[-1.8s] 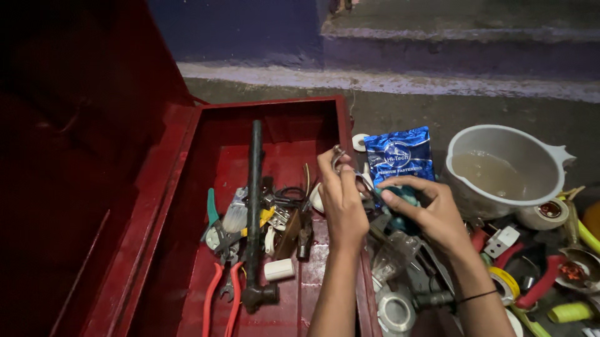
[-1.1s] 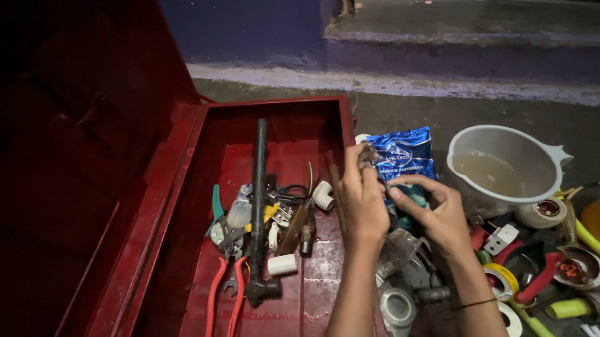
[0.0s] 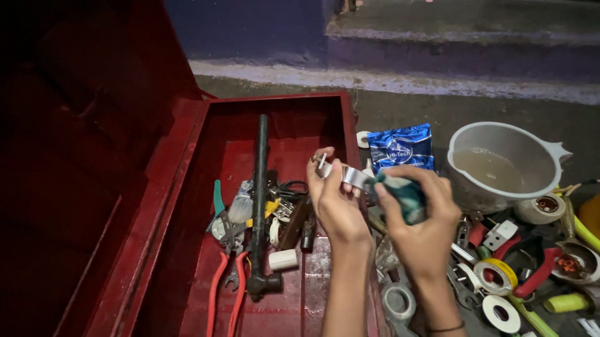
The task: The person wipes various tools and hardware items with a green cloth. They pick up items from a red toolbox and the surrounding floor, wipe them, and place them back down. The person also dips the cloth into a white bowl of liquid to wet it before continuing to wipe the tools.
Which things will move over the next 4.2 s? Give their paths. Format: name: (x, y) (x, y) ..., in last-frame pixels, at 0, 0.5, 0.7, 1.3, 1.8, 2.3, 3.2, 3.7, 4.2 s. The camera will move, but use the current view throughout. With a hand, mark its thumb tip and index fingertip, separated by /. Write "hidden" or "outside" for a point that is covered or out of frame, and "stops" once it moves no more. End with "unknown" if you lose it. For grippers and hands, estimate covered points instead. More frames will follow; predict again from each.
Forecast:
green cloth: (403, 195) (401, 212) (390, 211) (389, 214) (404, 218) (425, 222) (397, 206) (397, 198) (420, 190)
curved metal bracket: (354, 177) (348, 181) (346, 190) (344, 203) (356, 198) (361, 196) (344, 199) (345, 201) (379, 202)
left hand: (333, 162)/(327, 149) (323, 163)/(324, 156) (310, 166)/(308, 164) (315, 172)/(311, 172) (321, 156)/(321, 155) (318, 147)/(349, 150) (320, 175)/(344, 200) (327, 180)/(345, 202) (376, 180)/(380, 198)
right hand: (384, 190)/(392, 174) (380, 206)/(391, 192) (379, 203)/(392, 188) (364, 218)/(375, 196) (388, 217)/(393, 194) (406, 233)/(409, 210) (369, 208)/(378, 190) (373, 204)/(381, 174) (395, 194)/(405, 186)

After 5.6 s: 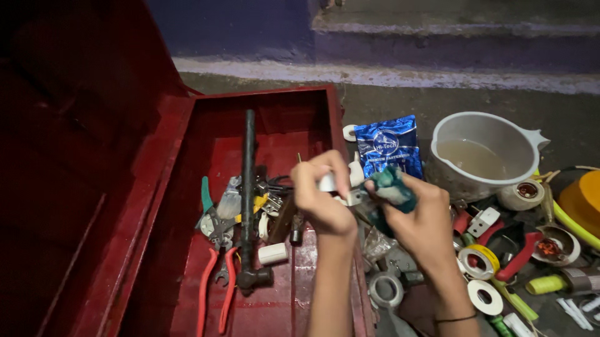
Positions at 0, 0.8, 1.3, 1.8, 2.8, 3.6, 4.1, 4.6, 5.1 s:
green cloth: (392, 193) (409, 207) (418, 214) (406, 230) (419, 212) (420, 248) (406, 244) (401, 216) (384, 215)
curved metal bracket: (345, 192) (408, 200) (441, 251) (391, 257) (404, 248) (393, 249) (380, 246) (373, 242) (359, 195)
left hand: (315, 163)/(331, 184) (432, 191)/(437, 183) (403, 156)/(410, 163) (407, 150)/(410, 185) (438, 175)/(406, 187) (413, 185)/(400, 155) (414, 163)/(388, 149) (388, 151)/(364, 148) (332, 150)/(323, 146)
right hand: (377, 192)/(375, 180) (421, 187)/(410, 178) (404, 199)/(399, 198) (391, 221)/(382, 203) (395, 211)/(397, 201) (405, 237)/(394, 224) (384, 229)/(382, 221) (380, 228)/(377, 216) (360, 219)/(364, 202)

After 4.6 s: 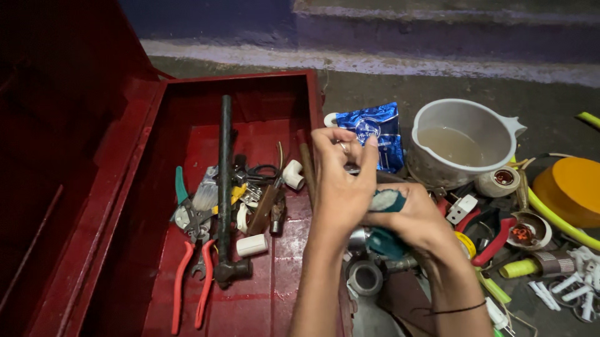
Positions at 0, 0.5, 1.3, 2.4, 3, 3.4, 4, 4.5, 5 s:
green cloth: (386, 208) (369, 206) (372, 200) (354, 192) (349, 203) (356, 203) (347, 218) (345, 208) (365, 193)
curved metal bracket: (358, 234) (344, 186) (334, 191) (316, 186) (306, 186) (313, 184) (309, 191) (318, 200) (302, 181)
left hand: (373, 141)/(349, 138) (316, 139)/(307, 136) (302, 152)/(304, 125) (285, 150)/(280, 122) (269, 148)/(262, 127) (278, 144)/(270, 132) (276, 133)/(275, 119) (287, 136)/(299, 87) (251, 127)/(236, 111)
right hand: (366, 220)/(363, 208) (345, 210)/(349, 193) (348, 201)/(364, 193) (329, 196)/(347, 183) (327, 206)/(338, 196) (334, 218)/(338, 203) (337, 242)/(331, 223) (338, 229)/(333, 218) (341, 192)/(339, 185)

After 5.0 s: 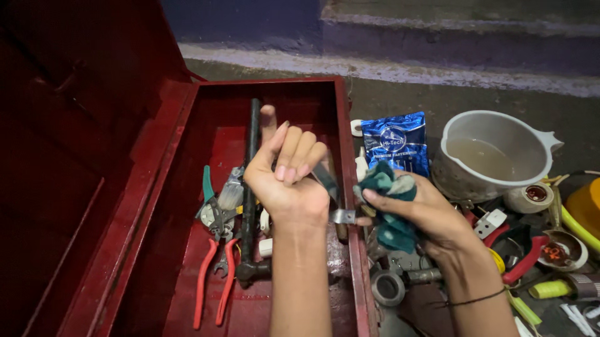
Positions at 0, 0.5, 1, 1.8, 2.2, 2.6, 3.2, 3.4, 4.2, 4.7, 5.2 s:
green cloth: (390, 198) (363, 205) (363, 208) (395, 197) (398, 197) (393, 195) (386, 223) (390, 213) (346, 188) (318, 204) (338, 185)
curved metal bracket: (328, 183) (324, 173) (309, 168) (330, 185) (333, 180) (332, 178) (328, 186) (326, 186) (324, 184) (289, 180) (224, 191)
left hand: (280, 127)/(266, 110) (268, 125)/(251, 111) (246, 129)/(238, 126) (292, 150)/(277, 151) (292, 144)/(269, 144) (289, 146)/(267, 148) (294, 148)/(265, 159) (284, 153)/(263, 166) (292, 149)/(280, 165) (241, 155)/(237, 174) (235, 184)/(213, 202)
right hand: (365, 196)/(362, 188) (344, 200)/(347, 194) (337, 224)/(334, 196) (374, 188)/(380, 183) (381, 182)/(385, 201) (379, 178)/(385, 191) (376, 183)/(375, 208) (396, 178)/(387, 195) (341, 189)/(344, 168) (307, 203)/(306, 183) (317, 200)/(335, 166)

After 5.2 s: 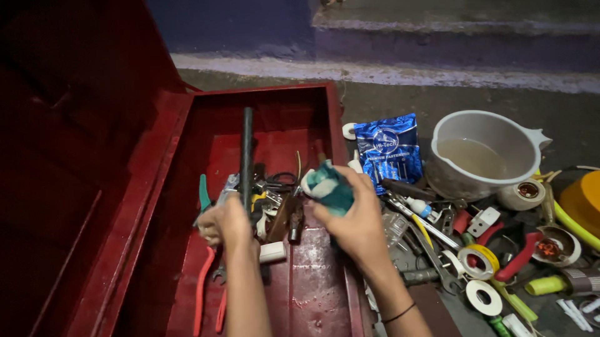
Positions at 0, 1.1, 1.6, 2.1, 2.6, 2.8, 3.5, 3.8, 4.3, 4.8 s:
green cloth: (332, 189) (519, 207) (535, 203) (450, 212) (436, 212) (431, 218) (430, 210) stops
steel open-end wrench: (432, 256) (446, 263) (461, 173) (409, 197) (399, 197) (400, 199) (395, 196) stops
left hand: (234, 192)/(213, 209) (432, 234)/(435, 229) (441, 196)/(440, 179) (388, 190)/(385, 193) (383, 192)/(384, 197) (383, 195)/(383, 198) (380, 193)/(378, 197) stops
right hand: (312, 204)/(329, 170) (496, 199)/(505, 189) (513, 189)/(517, 176) (455, 182)/(436, 191) (416, 205)/(415, 187) (411, 197)/(409, 200) (412, 207)/(413, 197) (406, 196)/(406, 197) (406, 193)/(408, 195) (413, 197)/(408, 188)

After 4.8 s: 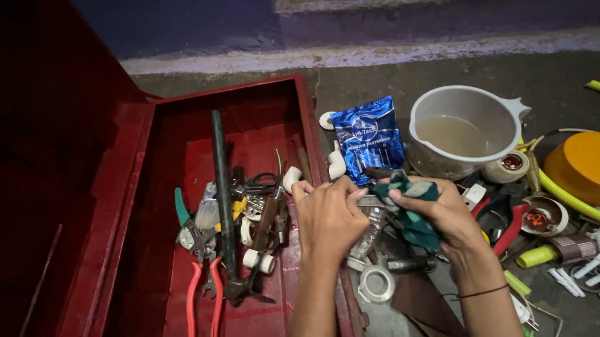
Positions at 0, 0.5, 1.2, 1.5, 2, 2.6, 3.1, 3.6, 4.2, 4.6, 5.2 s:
green cloth: (409, 204) (412, 206) (404, 203) (404, 204) (415, 207) (398, 203) (412, 208) (404, 209) (447, 211) (398, 205) (380, 194)
steel open-end wrench: (366, 200) (365, 200) (364, 202) (364, 202) (369, 196) (369, 193) (369, 188) (369, 188) (375, 188) (375, 193) hidden
left hand: (356, 192)/(353, 198) (356, 193)/(353, 198) (355, 195)/(353, 199) (355, 195)/(353, 199) (353, 190)/(353, 195) (347, 193)/(355, 193) (351, 194)/(362, 191) (351, 198)/(357, 191) (358, 202)/(364, 193) (371, 192)/(368, 191) (365, 193)/(348, 167)
right hand: (391, 196)/(386, 187) (392, 214)/(385, 187) (381, 199)/(388, 198) (382, 209)/(381, 191) (391, 193)/(397, 195) (396, 217)/(398, 190) (390, 194)/(398, 192) (388, 193)/(401, 194) (438, 185)/(442, 191) (391, 196)/(395, 178) (371, 197)/(376, 175)

